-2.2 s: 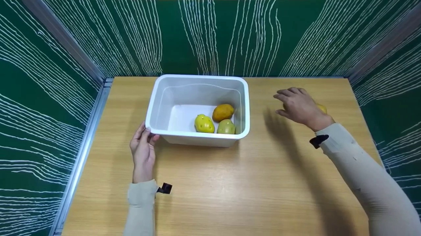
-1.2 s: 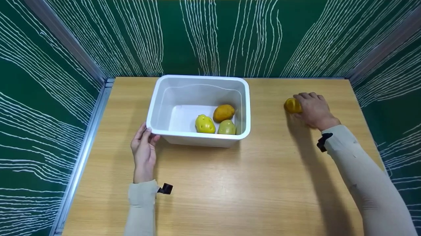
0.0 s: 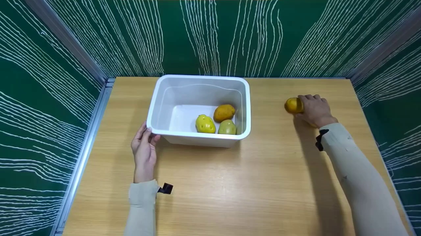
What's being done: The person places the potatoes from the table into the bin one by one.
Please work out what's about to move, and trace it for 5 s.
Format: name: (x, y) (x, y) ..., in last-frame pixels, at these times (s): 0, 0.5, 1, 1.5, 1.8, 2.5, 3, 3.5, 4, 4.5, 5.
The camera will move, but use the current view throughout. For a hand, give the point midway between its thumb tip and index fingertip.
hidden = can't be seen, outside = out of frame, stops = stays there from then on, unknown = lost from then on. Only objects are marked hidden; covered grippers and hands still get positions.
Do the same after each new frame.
small yellow-brown potato: (295, 106) (294, 105) (293, 106) (292, 103) (290, 99) (279, 95) (271, 93) (263, 91) (254, 90) (247, 91) (237, 92)
right hand: (306, 105) (305, 106) (304, 107) (302, 103) (300, 99) (289, 96) (282, 93) (273, 90) (265, 90) (256, 91) (246, 92)

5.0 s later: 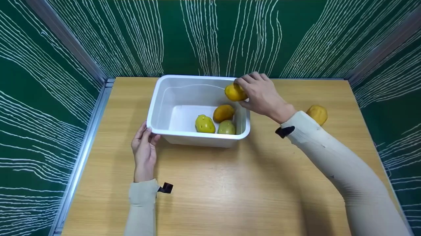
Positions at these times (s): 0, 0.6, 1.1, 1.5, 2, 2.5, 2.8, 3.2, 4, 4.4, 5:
small yellow-brown potato: (236, 92) (228, 95) (223, 97) (221, 99) (218, 100) (215, 98) (212, 98) (209, 99) (207, 103) (205, 105) (203, 108)
right hand: (245, 92) (237, 95) (233, 97) (230, 99) (227, 99) (225, 98) (223, 98) (220, 99) (219, 104) (216, 107) (214, 108)

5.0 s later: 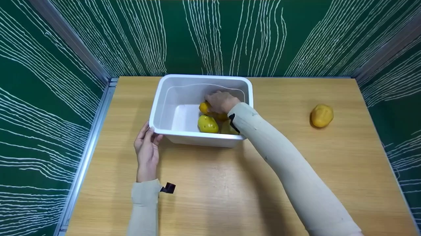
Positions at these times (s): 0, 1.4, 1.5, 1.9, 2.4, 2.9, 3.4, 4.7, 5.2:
right hand: (217, 108) (222, 103) (224, 104) (231, 108) (243, 105) (262, 101) (283, 104) (323, 116) (330, 116)

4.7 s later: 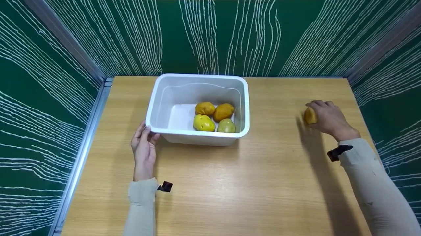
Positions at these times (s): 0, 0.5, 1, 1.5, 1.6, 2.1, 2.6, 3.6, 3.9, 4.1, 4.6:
large oval yellow potato: (312, 115) (312, 115) (312, 115) (313, 114) (313, 114) (312, 114) (311, 114) (308, 109) (302, 103) (296, 101) (285, 96)
right hand: (316, 115) (323, 114) (323, 114) (323, 114) (322, 114) (321, 113) (321, 114) (316, 109) (310, 104) (305, 101) (294, 96)

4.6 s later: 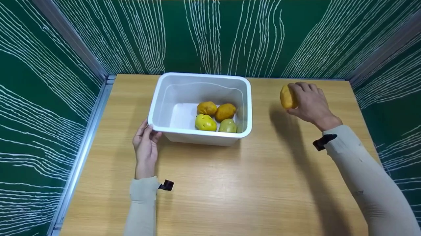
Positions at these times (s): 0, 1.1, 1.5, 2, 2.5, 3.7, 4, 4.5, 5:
large oval yellow potato: (289, 97) (272, 86) (265, 83) (253, 84) (239, 87) (216, 92) (212, 93) (205, 95) (202, 97)
right hand: (296, 98) (280, 88) (272, 85) (259, 86) (245, 89) (223, 95) (219, 95) (213, 97) (210, 97)

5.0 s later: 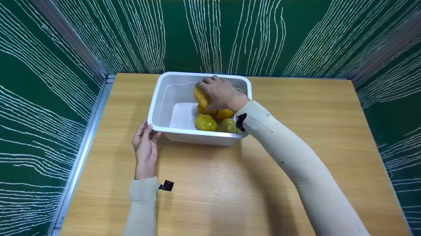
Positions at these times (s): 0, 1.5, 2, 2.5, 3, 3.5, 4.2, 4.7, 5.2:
large oval yellow potato: (203, 97) (194, 112) (191, 112) (190, 112) (188, 112) (187, 112) (183, 122) stops
right hand: (210, 97) (201, 113) (198, 112) (196, 111) (195, 112) (196, 111) (204, 108) (206, 106) (211, 109)

